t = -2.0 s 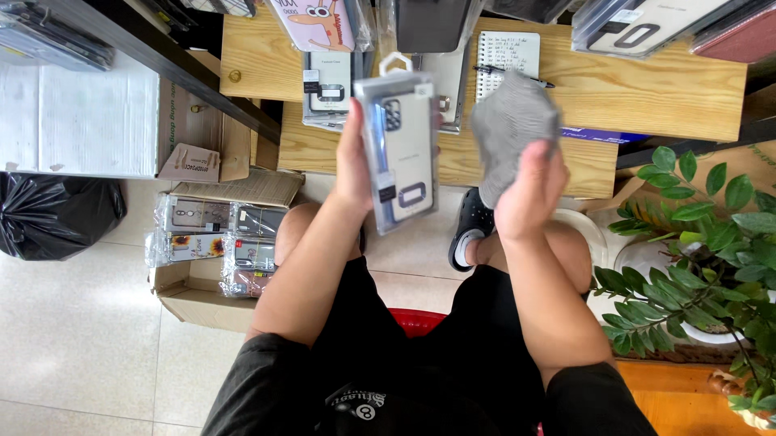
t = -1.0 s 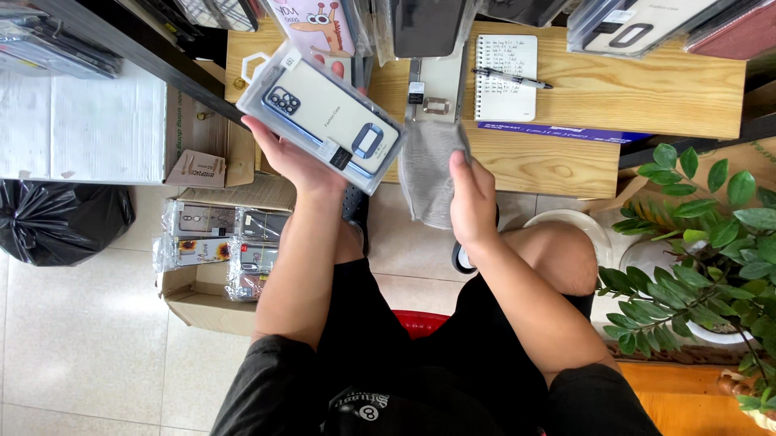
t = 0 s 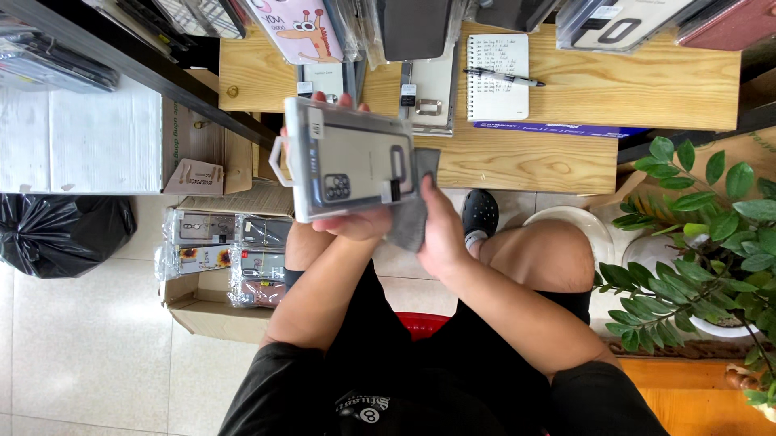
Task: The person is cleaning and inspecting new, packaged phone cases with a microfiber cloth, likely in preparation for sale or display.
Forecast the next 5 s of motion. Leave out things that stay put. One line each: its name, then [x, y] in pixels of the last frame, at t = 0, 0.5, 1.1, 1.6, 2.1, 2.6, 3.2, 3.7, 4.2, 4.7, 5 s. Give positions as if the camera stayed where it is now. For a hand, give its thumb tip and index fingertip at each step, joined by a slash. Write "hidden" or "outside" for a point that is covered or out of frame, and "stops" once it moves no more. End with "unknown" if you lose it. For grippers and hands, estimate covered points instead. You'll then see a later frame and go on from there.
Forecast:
packaged clear phone case with blue trim: [352, 159] [350, 141] [352, 123] [415, 169] [406, 192] [359, 139] [354, 139] [404, 187] [403, 185] [377, 154] [355, 143]
gray microfiber cloth: [415, 203] [434, 178] [405, 174] [480, 120] [416, 125] [372, 208] [450, 166] [426, 135] [430, 131] [397, 158] [387, 171]
left hand: [312, 237]/[287, 129] [278, 171]/[303, 91] [340, 102]/[294, 92] [387, 146]/[414, 115] [364, 117]/[421, 101] [289, 105]/[354, 72] [303, 107]/[346, 72] [383, 145]/[420, 111] [372, 131]/[422, 112] [328, 116]/[396, 87] [288, 109]/[358, 73]
right hand: [432, 171]/[406, 176] [437, 148]/[418, 156] [409, 188]/[410, 179] [497, 138]/[474, 138] [382, 196]/[377, 144] [360, 264]/[339, 228] [476, 129]/[457, 152] [418, 185]/[416, 129] [385, 205]/[390, 133] [373, 221]/[381, 148] [364, 231]/[368, 166]

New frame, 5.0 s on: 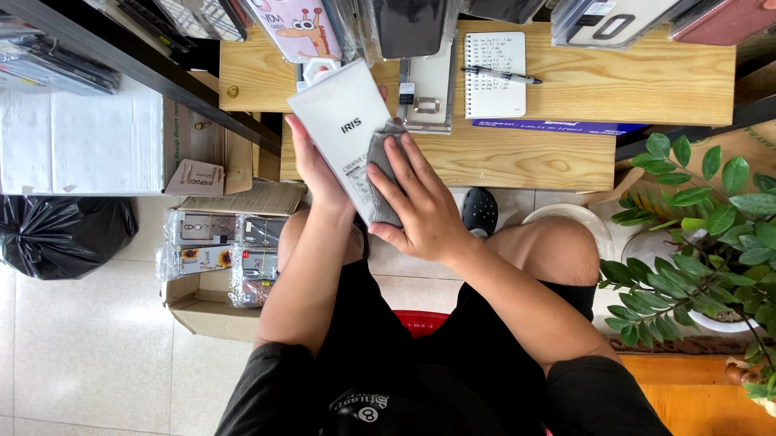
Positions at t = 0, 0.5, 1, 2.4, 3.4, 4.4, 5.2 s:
packaged clear phone case with blue trim: [354, 142] [342, 131] [400, 167] [419, 149] [388, 128] [409, 180] [346, 144]
gray microfiber cloth: [387, 170] [415, 194] [398, 152] [479, 134] [445, 171] [427, 144] [405, 171]
left hand: [289, 109]/[356, 73] [282, 112]/[327, 75] [347, 118]/[404, 99] [434, 198]/[420, 111] [424, 159]/[361, 89] [402, 143]/[401, 101] [287, 102]/[333, 88]
right hand: [364, 230]/[367, 165] [410, 182]/[398, 159] [374, 214]/[360, 162] [511, 129]/[493, 97] [458, 172]/[437, 143] [443, 172]/[419, 129] [419, 202]/[396, 187]

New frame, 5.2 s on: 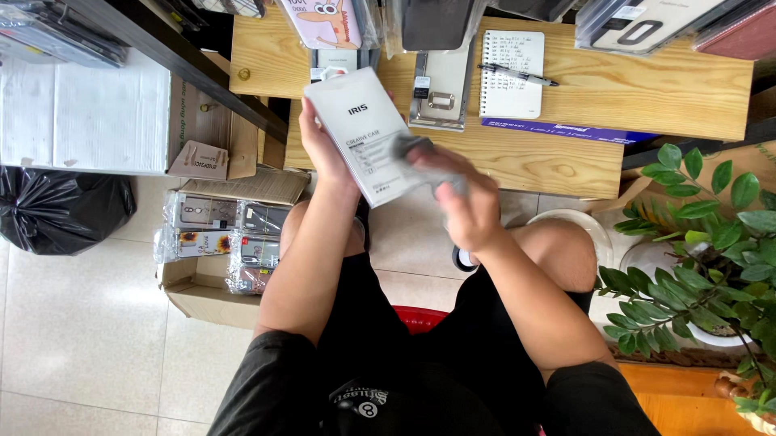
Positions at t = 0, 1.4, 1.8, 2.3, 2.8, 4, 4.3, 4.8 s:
packaged clear phone case with blue trim: [361, 136] [372, 127] [448, 120] [452, 76] [452, 68] [445, 76] stops
gray microfiber cloth: [422, 166] [564, 124] [605, 101] [603, 97] [576, 104] [452, 138] [474, 138] [477, 147]
left hand: [305, 88]/[352, 77] [348, 108]/[316, 77] [481, 82]/[439, 83] [481, 33]/[444, 43] [467, 127]/[451, 69] [433, 121]/[426, 118] [422, 135]/[432, 108] [442, 153]/[443, 102]
right hand: [434, 199]/[410, 182] [626, 109]/[596, 101] [667, 110]/[641, 76] [665, 108]/[641, 73] [637, 114]/[607, 82] [475, 130]/[475, 118] [505, 107]/[500, 103] [498, 111]/[494, 108]

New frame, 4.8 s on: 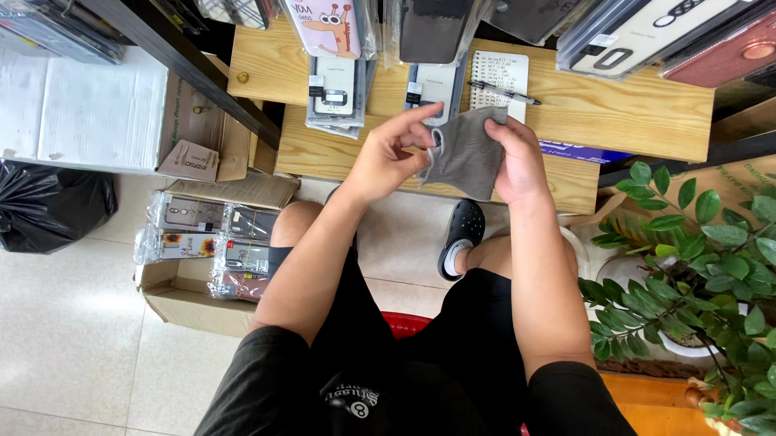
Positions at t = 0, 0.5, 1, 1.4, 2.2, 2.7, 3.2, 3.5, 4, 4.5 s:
gray microfiber cloth: [466, 154] [426, 149] [434, 180] [430, 178] [421, 166] [431, 167] [427, 169] [428, 164] [450, 193] [453, 165]
left hand: [433, 158]/[435, 109] [426, 149]/[434, 109] [427, 145]/[433, 116] [422, 142]/[429, 131] [403, 169]/[409, 148] [404, 164]/[418, 145] [402, 155]/[418, 153] [397, 149]/[415, 146] [442, 205]/[443, 185] [449, 184]/[444, 169]
right hand: [486, 121]/[482, 119] [457, 129]/[470, 118] [441, 144]/[438, 141] [442, 141]/[438, 135] [468, 171]/[464, 164] [478, 172]/[484, 170] [471, 186]/[491, 187] [480, 179]/[502, 179] [458, 186]/[451, 176] [462, 169]/[460, 156]

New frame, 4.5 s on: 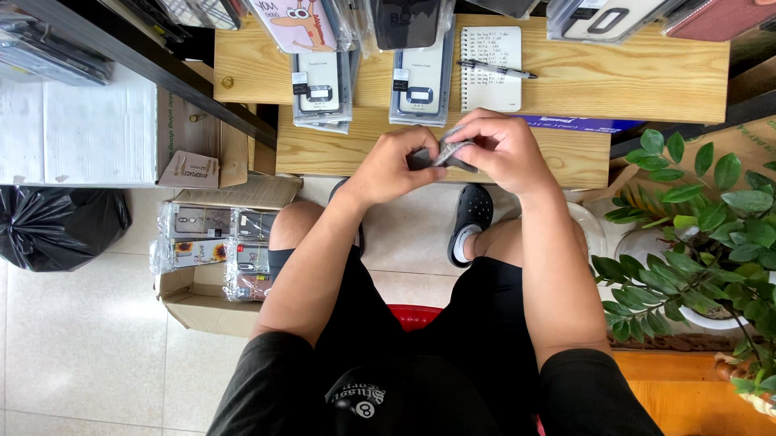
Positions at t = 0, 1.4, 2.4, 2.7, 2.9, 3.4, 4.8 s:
gray microfiber cloth: [444, 154] [408, 132] [436, 139] [428, 145] [424, 144] [434, 141] [447, 163]
left hand: [442, 174]/[435, 159] [392, 124]/[391, 129] [407, 130]/[407, 121] [403, 135]/[397, 132] [392, 136]/[387, 125] [404, 128]/[396, 98] [430, 134]/[435, 136]
right hand: [454, 157]/[450, 144] [470, 132]/[450, 141] [484, 123]/[491, 120] [474, 123]/[480, 130] [467, 129]/[478, 137] [470, 128]/[482, 132] [490, 92]/[474, 100]

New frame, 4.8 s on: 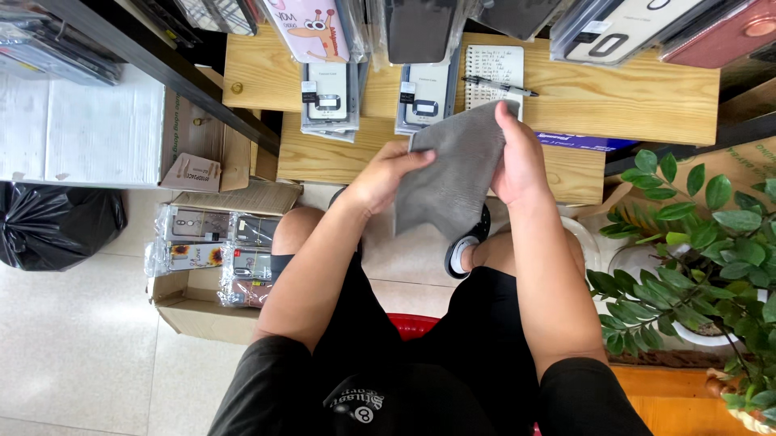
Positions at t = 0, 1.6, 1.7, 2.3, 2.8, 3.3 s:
gray microfiber cloth: [451, 173] [428, 133] [435, 139] [388, 197] [399, 240] [408, 276]
left hand: [436, 145]/[439, 146] [399, 120]/[379, 97] [404, 125]/[385, 95] [360, 185]/[300, 209] [373, 234]/[329, 240] [391, 239]/[364, 230]
right hand: [495, 106]/[479, 114] [471, 125]/[479, 108] [482, 126]/[493, 106] [523, 195]/[573, 169] [623, 394]/[561, 200] [547, 300]/[428, 205]

